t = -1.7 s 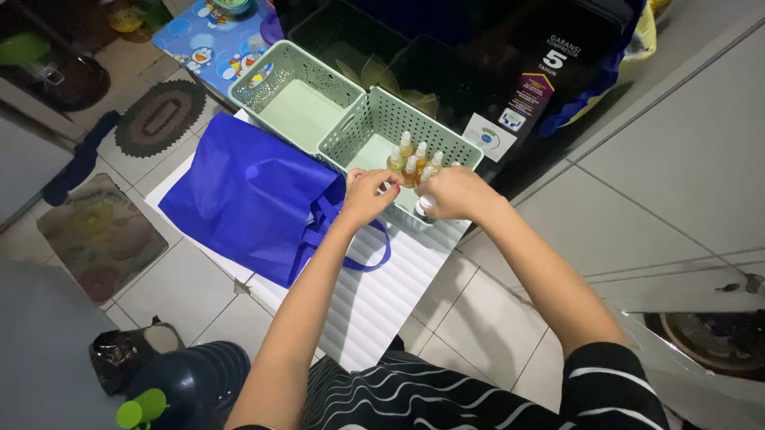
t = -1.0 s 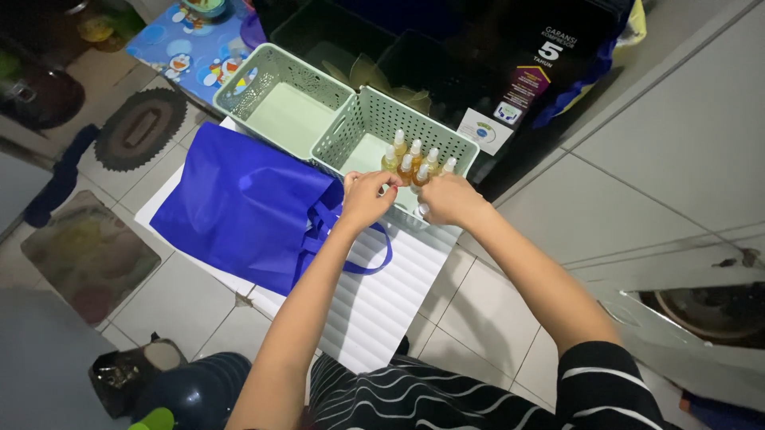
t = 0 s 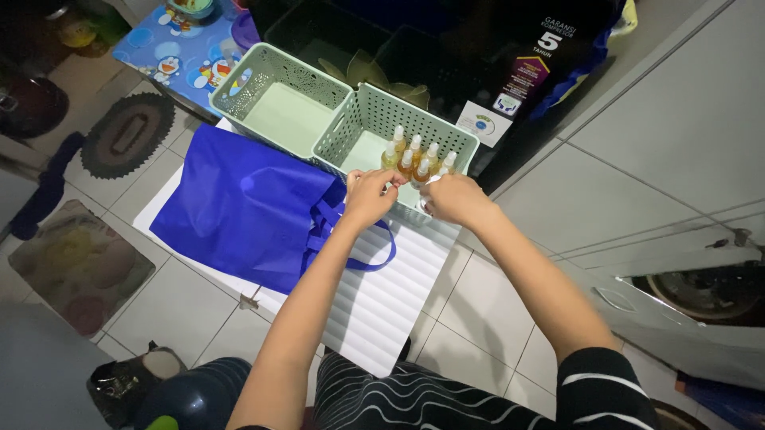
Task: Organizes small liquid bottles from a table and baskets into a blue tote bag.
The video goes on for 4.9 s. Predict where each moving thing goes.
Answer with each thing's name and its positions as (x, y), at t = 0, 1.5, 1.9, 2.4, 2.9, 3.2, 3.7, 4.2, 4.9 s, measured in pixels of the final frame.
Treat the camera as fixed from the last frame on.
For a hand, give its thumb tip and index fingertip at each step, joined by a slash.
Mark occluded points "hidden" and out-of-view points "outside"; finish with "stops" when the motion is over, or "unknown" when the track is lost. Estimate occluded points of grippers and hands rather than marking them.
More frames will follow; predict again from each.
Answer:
blue tote bag: (245, 209) (248, 217) (245, 214) (235, 212) (223, 207) (234, 205) stops
white-capped bottle with blue label: hidden hidden hidden hidden hidden (312, 212) (322, 212) (333, 208) (340, 198)
left hand: (394, 189)/(402, 185) (322, 230)/(323, 217) (299, 236)/(299, 211) (283, 207)/(289, 187) (296, 169)/(303, 154) (321, 153)/(331, 139) (356, 142)/(366, 131) (361, 144)/(368, 135) (355, 142)/(363, 136)
right hand: (430, 207)/(426, 199) (359, 228)/(349, 224) (325, 235)/(311, 227) (293, 215)/(297, 212) (293, 223)/(302, 215) (303, 220)/(312, 207) (333, 218)/(341, 211) (346, 211)/(350, 201) (347, 194)/(352, 176)

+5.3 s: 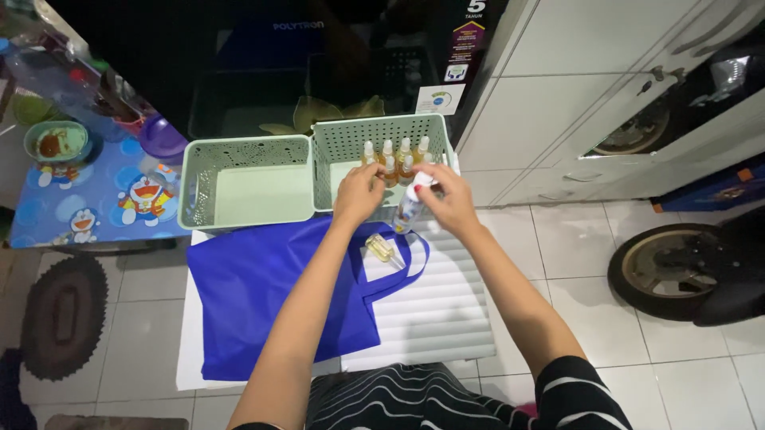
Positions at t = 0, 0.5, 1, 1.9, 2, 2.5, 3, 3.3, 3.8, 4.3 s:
white-capped bottle with blue label: (410, 203) (416, 172) (406, 177) (406, 181) (406, 181) (406, 185) (405, 186) (404, 184) (405, 190) (405, 190)
left hand: (380, 181)/(383, 173) (379, 187)/(383, 178) (378, 191)/(377, 178) (377, 188)/(378, 175) (377, 188)/(378, 175) (374, 186)/(378, 175) (373, 183)/(377, 176) (371, 183)/(377, 177) (370, 186)/(376, 183) (365, 214)/(371, 207)
right hand: (418, 188)/(413, 169) (421, 152)/(419, 134) (402, 158)/(403, 143) (402, 170)/(403, 153) (402, 171)/(402, 154) (401, 179)/(400, 163) (398, 173)/(401, 155) (410, 162)/(406, 154) (420, 191)/(410, 178) (419, 213)/(405, 198)

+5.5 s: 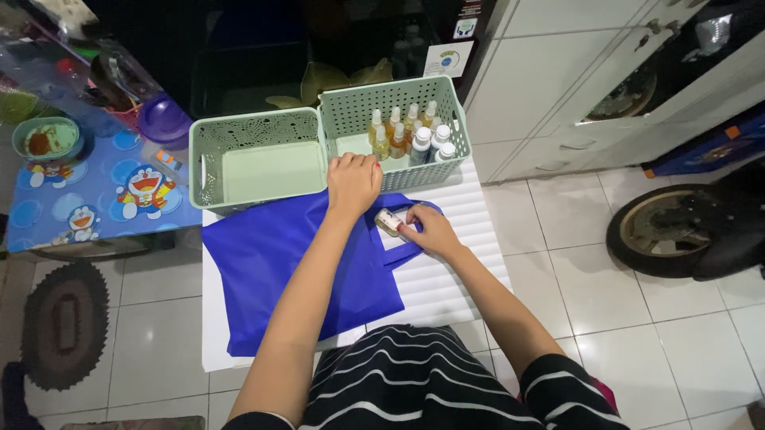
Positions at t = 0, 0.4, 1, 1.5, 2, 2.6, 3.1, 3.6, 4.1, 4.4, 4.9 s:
pale yellow spray bottle: (391, 222) (389, 225) (394, 224) (404, 216) (405, 190) (389, 148) (371, 121) (360, 117) (361, 126) stops
left hand: (376, 166)/(373, 166) (375, 167)/(373, 167) (371, 165)/(369, 162) (358, 167)/(368, 153) (349, 158)/(359, 146) (325, 132)/(332, 119) (322, 124)/(324, 105) (322, 121)/(324, 102) (320, 117)/(325, 99) stops
right hand: (400, 230)/(409, 223) (397, 238)/(405, 229) (409, 221)/(408, 218) (412, 205)/(416, 195) (412, 175)/(414, 161) (393, 120)/(394, 106) (362, 88)/(364, 74) (342, 88)/(342, 73) (346, 97)/(344, 83) (345, 102)/(347, 92) (345, 106)/(341, 88)

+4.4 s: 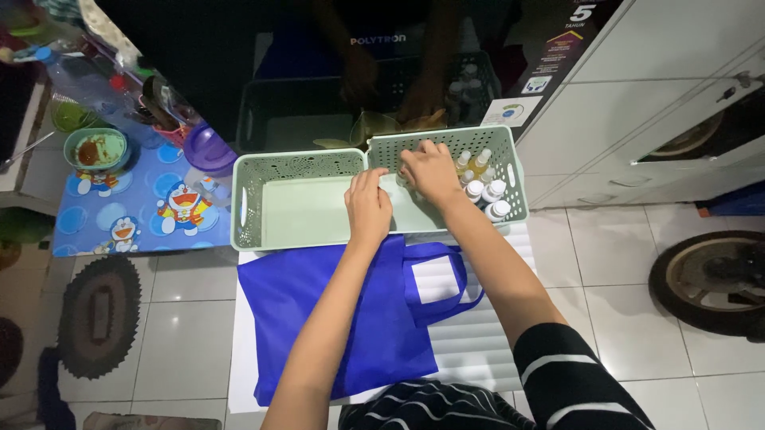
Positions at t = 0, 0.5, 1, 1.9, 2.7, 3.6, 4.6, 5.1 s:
blue tote bag: (337, 319) (337, 319) (337, 319) (337, 319) (337, 319) (337, 319) (339, 334) (337, 338)
left hand: (379, 191)/(385, 172) (378, 191)/(384, 172) (377, 191)/(384, 173) (378, 195)/(384, 178) (382, 218)/(391, 206) (415, 344)/(420, 331) (424, 397)/(412, 366) (437, 413)/(420, 372)
right hand: (404, 170)/(407, 161) (402, 173)/(400, 155) (403, 172)/(401, 149) (417, 189)/(413, 174) (454, 244)/(445, 231) (468, 340)/(460, 325) (464, 395)/(460, 391) (460, 394)/(455, 391)

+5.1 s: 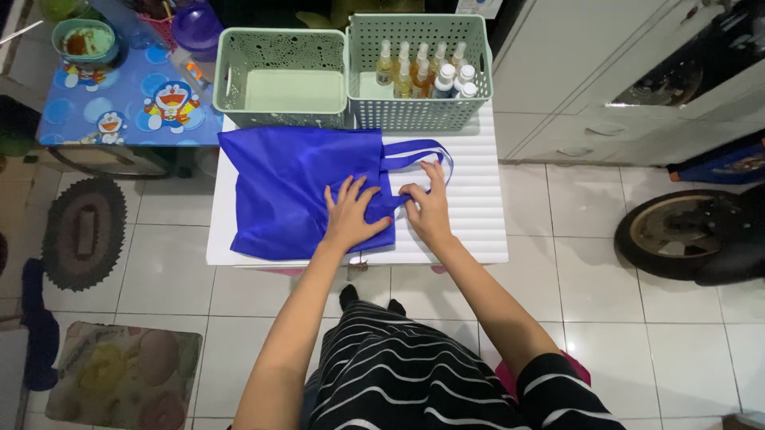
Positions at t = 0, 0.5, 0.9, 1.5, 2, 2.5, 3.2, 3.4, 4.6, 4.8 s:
amber spray bottle: hidden (365, 193) (365, 193) (365, 193) (363, 193) (375, 188) (397, 154) (400, 135) (388, 33) (383, 32)
left hand: (389, 223)/(377, 190) (342, 177)/(340, 171) (312, 162)/(308, 141) (318, 170)/(329, 156) (324, 168)/(321, 138) (327, 163)/(323, 134) (328, 151)/(325, 134) (326, 137)/(322, 124) (308, 70)/(304, 66) (311, 73)/(308, 72)
right hand: (409, 200)/(404, 192) (377, 174)/(377, 156) (388, 167)/(391, 151) (376, 189)/(390, 163) (370, 206)/(372, 202) (381, 189)/(385, 186) (403, 136)/(409, 125) (405, 116)/(410, 102) (393, 9)/outside (383, 10)/outside

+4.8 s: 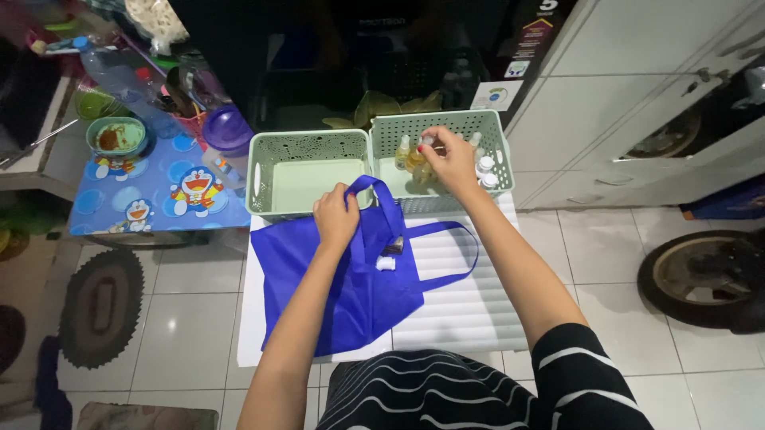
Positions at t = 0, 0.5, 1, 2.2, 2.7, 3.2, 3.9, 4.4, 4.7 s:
amber spray bottle: (417, 155) (408, 159) (408, 164) (407, 170) stops
left hand: (351, 195)/(348, 193) (356, 195)/(354, 191) (357, 193)/(355, 190) (357, 195)/(356, 191) (352, 197)/(353, 189) (344, 202)/(342, 196) (339, 237)/(341, 231) (341, 242)/(339, 234) (342, 244)/(342, 238)
right hand: (421, 146)/(423, 135) (408, 151)/(408, 138) (407, 158)/(408, 144) (406, 164)/(405, 149) (412, 158)/(409, 149) (419, 177)/(413, 168) (417, 236)/(420, 232) (406, 257)/(403, 243) (393, 259)/(395, 238)

